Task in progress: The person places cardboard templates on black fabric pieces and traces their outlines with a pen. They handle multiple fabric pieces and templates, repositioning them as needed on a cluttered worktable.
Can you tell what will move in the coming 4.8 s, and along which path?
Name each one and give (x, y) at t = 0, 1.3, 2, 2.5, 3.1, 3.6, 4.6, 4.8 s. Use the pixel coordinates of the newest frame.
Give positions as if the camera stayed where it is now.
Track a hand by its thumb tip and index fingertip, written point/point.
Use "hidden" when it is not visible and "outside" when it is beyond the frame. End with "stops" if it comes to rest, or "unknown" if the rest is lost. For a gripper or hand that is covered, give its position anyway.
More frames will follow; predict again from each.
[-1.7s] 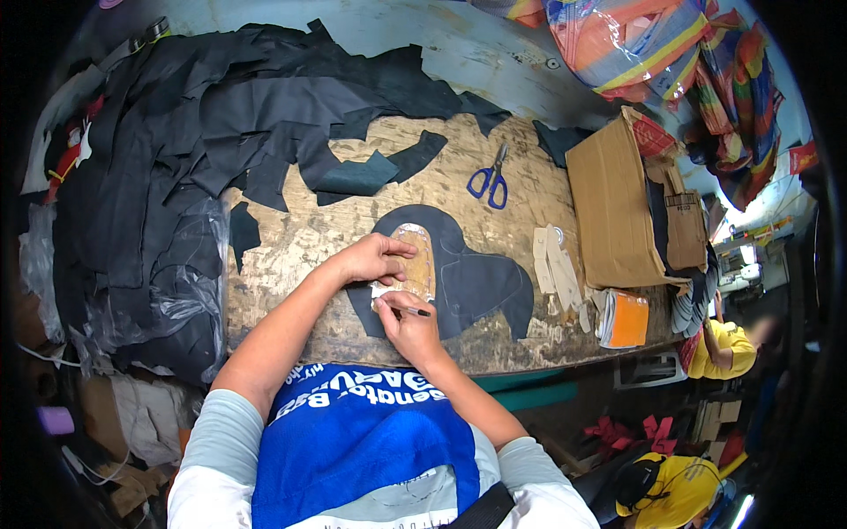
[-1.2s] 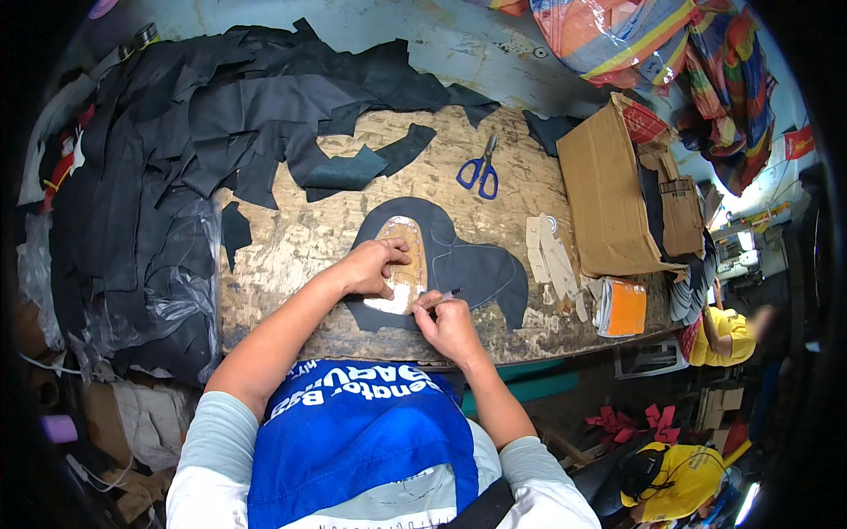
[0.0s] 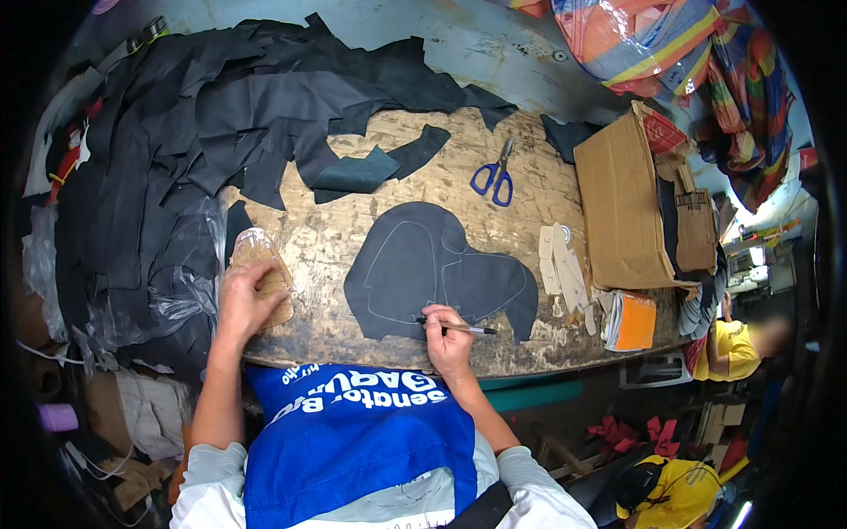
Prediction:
marking pen: (461, 327) (555, 245) (597, 294) (573, 300) (482, 321) (594, 261) (506, 291) (487, 297)
rounded cardboard template: (261, 276) hidden hidden hidden (267, 278) (267, 278) (280, 285) (344, 289)
rounded black fabric piece with traced outlines: (439, 274) (397, 206) (404, 178) (368, 184) (399, 294) (504, 172) (533, 165) (533, 165)
curved cardboard strip template: (548, 261) (548, 261) (548, 261) (548, 261) (548, 261) (541, 259) (529, 257) (473, 249)
bunch of pale cardboard templates: (569, 270) (569, 270) (569, 270) (569, 270) (569, 270) (563, 265) (550, 256) (518, 246)
left hand: (285, 301)/(275, 269) (206, 194)/(318, 171) (194, 228)/(193, 168) (173, 243)/(161, 202) (309, 303)/(303, 287) (406, 98)/(391, 61) (324, 316)/(305, 275) (367, 322)/(366, 279)
right hand: (428, 316)/(430, 315) (526, 187)/(521, 188) (580, 209)/(559, 194) (541, 218)/(535, 200) (482, 294)/(482, 291) (586, 233)/(581, 231) (526, 282)/(555, 283) (474, 283)/(510, 277)

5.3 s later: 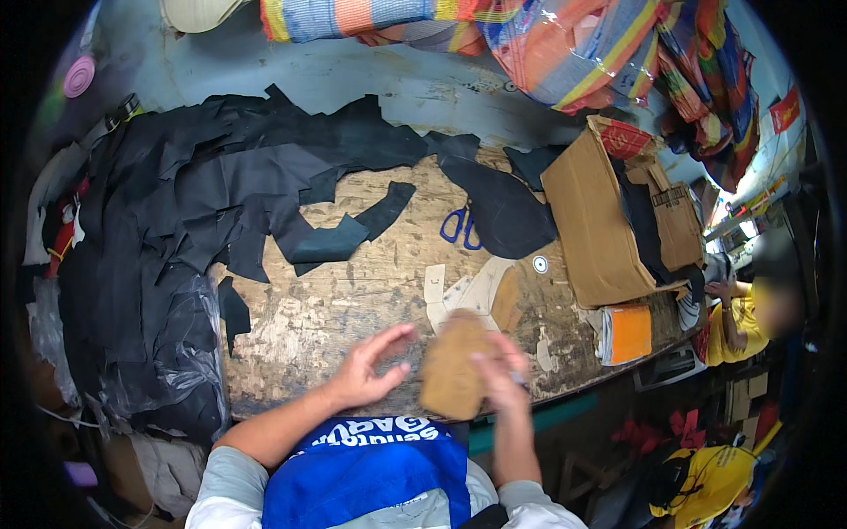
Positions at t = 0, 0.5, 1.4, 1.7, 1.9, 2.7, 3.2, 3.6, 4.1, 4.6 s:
marking pen: (516, 377) (533, 354) (441, 316) (484, 371) (520, 361) (558, 362) (477, 255) (418, 328) (446, 307) (453, 358)
rounded cardboard template: (454, 365) (577, 338) stops
long wide black fabric strip: (318, 241) (327, 238) (337, 377) (370, 376) (375, 374) (337, 352) (304, 251) stops
large U-shaped black fabric piece: (245, 176) (245, 176) (245, 176) (245, 176) (245, 176) (245, 176) (245, 176) (262, 161) (223, 241) (331, 345)
left hand: (399, 365)/(404, 320) (329, 251)/(315, 235) (273, 401)/(296, 404) (262, 349)/(274, 342) (298, 389)/(269, 360) (207, 350)/(198, 334) (223, 240)/(202, 238) (217, 161)/(207, 156) (118, 256)/(129, 228) (261, 348)/(255, 334)
right hand: (472, 357)/(484, 337) (514, 328)/(533, 309) (372, 304)/(376, 287) (447, 341)/(459, 323) (489, 340)/(498, 331) (526, 332)/(547, 336) (466, 239)/(481, 232) (388, 301)/(379, 299) (470, 299)/(388, 272) (436, 328)/(443, 335)

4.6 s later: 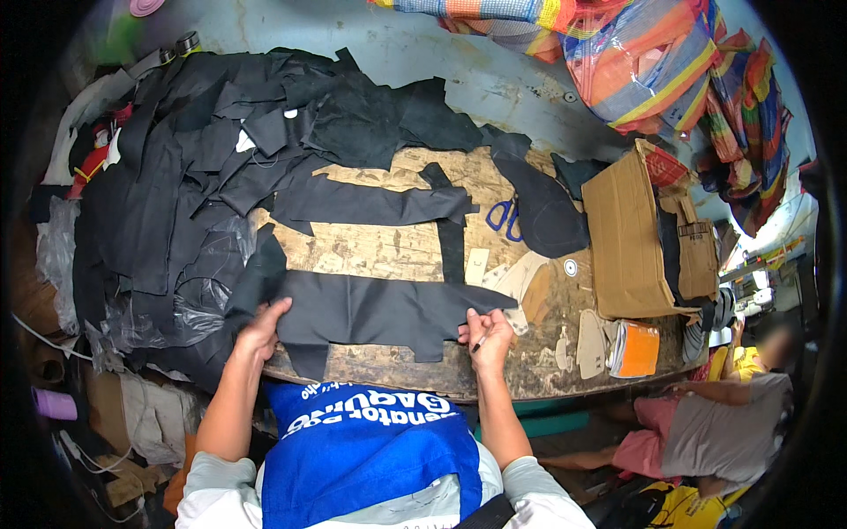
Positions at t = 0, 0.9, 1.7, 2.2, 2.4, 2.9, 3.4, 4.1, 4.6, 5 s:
marking pen: (480, 340) (558, 369) (493, 377) (508, 390) (508, 390) (506, 390) (490, 376) (515, 245) hidden hidden
large U-shaped black fabric piece: (357, 311) (364, 317) (356, 328) (341, 333) (340, 332) (340, 337) (357, 310) (455, 224) (572, 148) (501, 118)
broad dark green-black fabric piece: (384, 122) (384, 122) (384, 122) (384, 122) (384, 122) (384, 122) (384, 122) (384, 122) (370, 121) (325, 107)
left hand: (289, 301)/(283, 287) (230, 271)/(251, 265) (294, 263)/(298, 248) (277, 239)/(302, 237) (271, 235)/(303, 233) (273, 241)/(310, 238) (263, 237)/(288, 228) (369, 237)/(367, 200) (413, 155)/(417, 133) (339, 135)/(350, 116)
right hand: (469, 308)/(474, 316) (538, 320)/(542, 310) (482, 352)/(484, 349) (490, 360)/(492, 350) (490, 360)/(491, 350) (486, 360)/(490, 349) (459, 339)/(462, 324) (486, 213)/(489, 198) (593, 141)/(602, 137) (539, 121)/(540, 125)

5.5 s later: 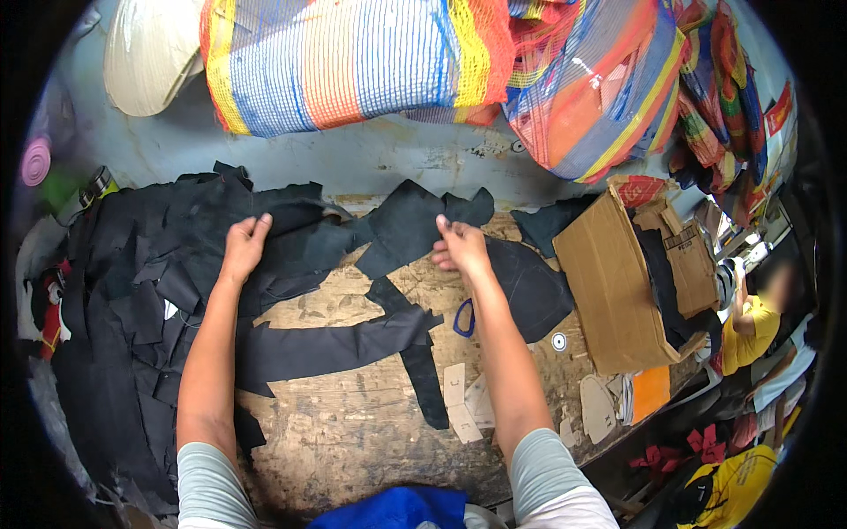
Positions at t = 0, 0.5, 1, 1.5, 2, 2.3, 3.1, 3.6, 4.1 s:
marking pen: hidden (437, 362) (534, 474) (481, 473) (496, 448) (483, 424) (435, 464) (431, 456) (431, 458)
small squarish black fabric piece: (288, 212) (330, 377) (344, 469) (372, 442) (364, 445) (372, 443) (364, 439) stops
curved cardboard strip template: (458, 402) (458, 402) (458, 402) (458, 402) (458, 402) (468, 394) (380, 467) (375, 482) (374, 482)
left hand: (269, 217)/(265, 232) (257, 338)/(288, 317) (248, 499)/(261, 410) (313, 465)/(266, 396) (314, 459)/(314, 441) (322, 456)/(320, 436) (409, 524)/(409, 501) (413, 525)/(411, 497) (416, 518)/(410, 486)
right hand: (435, 219)/(442, 230) (432, 356)/(361, 310) (453, 455)/(460, 415) (449, 453)/(452, 441) (486, 428)/(496, 418) (477, 417)/(483, 404) (417, 457)/(415, 441) (415, 458)/(412, 446) (415, 459)/(411, 449)

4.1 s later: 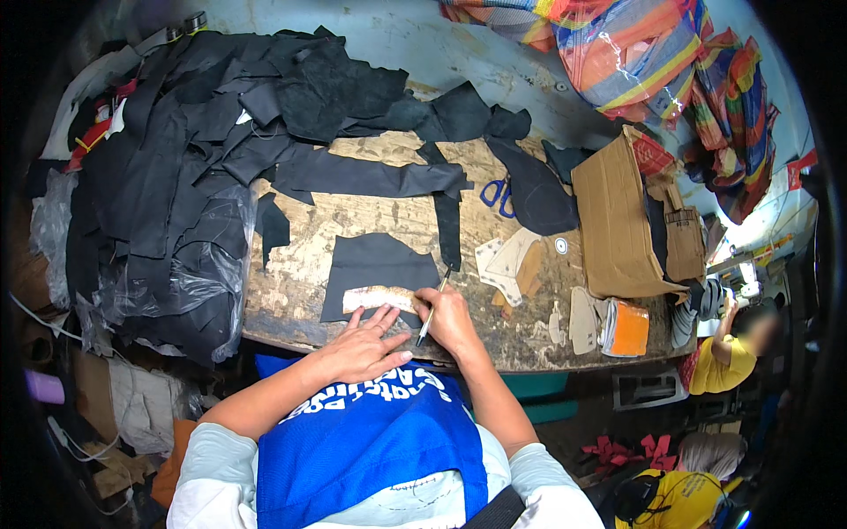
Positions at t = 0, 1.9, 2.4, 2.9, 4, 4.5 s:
marking pen: (433, 307) (369, 285) (420, 274) (452, 294) (445, 314) (436, 320)
curved cardboard strip template: (383, 299) (350, 308) (332, 287) (353, 292) (386, 274) (427, 245)
left hand: (406, 359)/(405, 332) (409, 364)/(402, 347) (407, 348)/(395, 307) (409, 340)/(395, 311) (394, 278)/(392, 266) (379, 324)/(385, 285)
right hand: (418, 305)/(417, 294) (350, 299)/(350, 297) (395, 283)/(398, 281) (437, 291)/(440, 292) (423, 316)/(425, 313) (426, 311)/(429, 298)

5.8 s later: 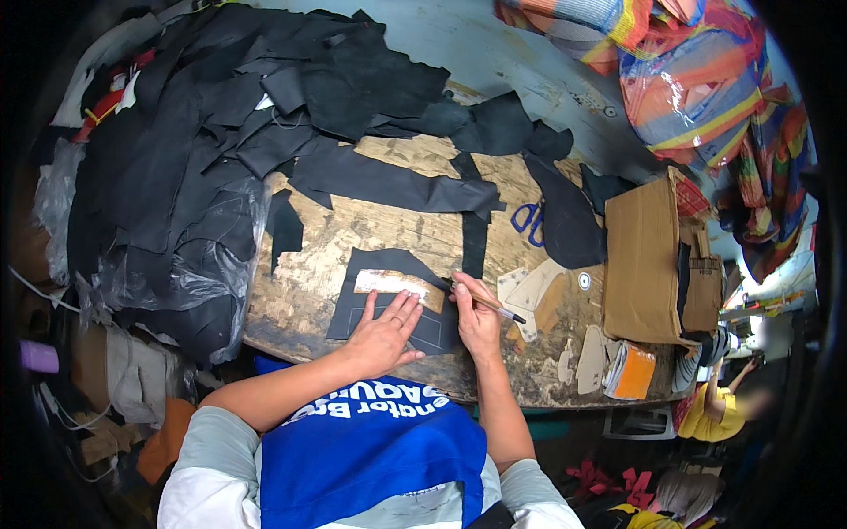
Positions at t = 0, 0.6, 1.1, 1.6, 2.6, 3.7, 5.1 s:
marking pen: (487, 303) (387, 269) (439, 266) (481, 295) (398, 298) (472, 316) (474, 304)
curved cardboard strip template: (401, 286) (404, 286) (394, 283) (399, 286) (408, 287) (355, 276) (397, 286)
left hand: (421, 355)/(416, 306) (421, 362)/(418, 315) (421, 360)/(418, 302) (420, 360)/(414, 303) (392, 239)/(397, 241) (354, 287)/(349, 264) (424, 354)/(427, 313)
right hand: (455, 285)/(451, 276) (363, 278)/(367, 279) (413, 267)/(418, 269) (453, 286)/(453, 291) (372, 295)/(376, 292) (446, 300)/(445, 303) (449, 290)/(451, 292)

